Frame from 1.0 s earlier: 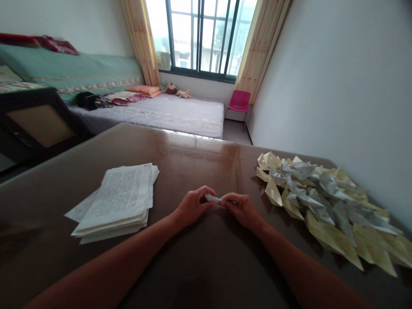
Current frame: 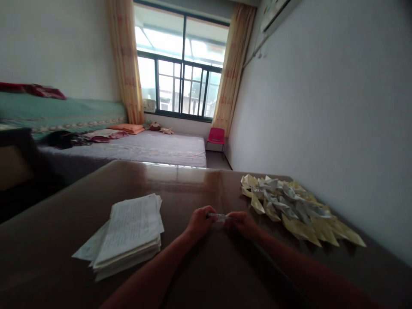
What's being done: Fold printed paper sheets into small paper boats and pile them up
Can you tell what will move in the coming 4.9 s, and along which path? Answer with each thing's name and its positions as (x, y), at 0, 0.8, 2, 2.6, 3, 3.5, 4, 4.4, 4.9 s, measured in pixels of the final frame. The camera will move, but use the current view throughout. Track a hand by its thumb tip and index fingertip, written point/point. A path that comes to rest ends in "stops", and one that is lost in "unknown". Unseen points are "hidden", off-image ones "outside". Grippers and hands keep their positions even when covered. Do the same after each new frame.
white printed paper boat: (219, 219) (228, 225) (274, 195) hidden hidden hidden hidden hidden hidden
left hand: (215, 218)/(216, 218) (216, 226)/(219, 224) (219, 233)/(224, 233) (146, 243)/(142, 231) (141, 238)/(141, 234) (148, 240)/(143, 235) (144, 238)/(140, 235) (143, 245)/(140, 236) (139, 244)/(138, 240)
right hand: (227, 221)/(224, 224) (240, 228)/(239, 225) (275, 205)/(268, 195) (247, 234)/(239, 233) (249, 238)/(241, 238) (249, 241)/(240, 242) (249, 244)/(240, 245) (246, 246)/(237, 248) (247, 250)/(237, 251)

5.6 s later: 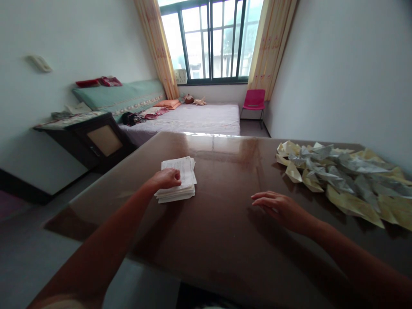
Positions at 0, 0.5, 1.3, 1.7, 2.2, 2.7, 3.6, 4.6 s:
white printed paper sheet: (178, 174) (178, 174) (179, 173) (179, 173) (197, 165) (239, 175) (238, 171) (238, 169)
left hand: (181, 184)/(178, 182) (184, 185)/(182, 181) (183, 187)/(182, 186) (182, 182)/(180, 183) (208, 184)/(207, 183) (235, 199)/(236, 186) (227, 175)/(228, 164) (240, 192)/(244, 182)
right hand: (264, 207)/(254, 207) (260, 209)/(251, 209) (263, 212)/(254, 212) (265, 214)/(256, 215) (255, 194)/(245, 183) (252, 187)/(249, 188) (250, 178)/(246, 176) (249, 179)/(245, 177)

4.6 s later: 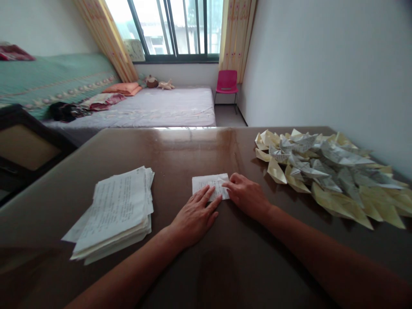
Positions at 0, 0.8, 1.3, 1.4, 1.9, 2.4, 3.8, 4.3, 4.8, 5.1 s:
white printed paper sheet: (210, 186) (210, 186) (215, 185) (214, 189) (218, 205) (217, 196) stops
left hand: (217, 214)/(222, 197) (197, 204)/(203, 199) (201, 196)/(208, 187) (204, 199)/(211, 191) (203, 212)/(215, 209) (201, 217)/(207, 213) (213, 231)/(221, 206) (208, 229)/(215, 207) (209, 213)/(204, 201) (208, 210)/(214, 192)
right hand: (228, 191)/(223, 189) (227, 202)/(230, 196) (229, 194)/(227, 193) (227, 199)/(225, 199) (230, 214)/(223, 219) (222, 195)/(221, 183) (220, 219)/(212, 200) (217, 242)/(221, 203) (225, 203)/(227, 188) (226, 198)/(221, 175)

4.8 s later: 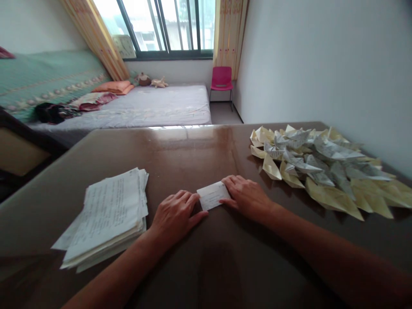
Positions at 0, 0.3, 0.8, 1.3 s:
left hand: (205, 212)/(200, 200) (204, 210)/(209, 191) (199, 197)/(204, 186) (206, 204)/(211, 199)
right hand: (222, 202)/(223, 186) (222, 196)/(217, 173) (221, 183)/(220, 171) (216, 214)/(213, 195)

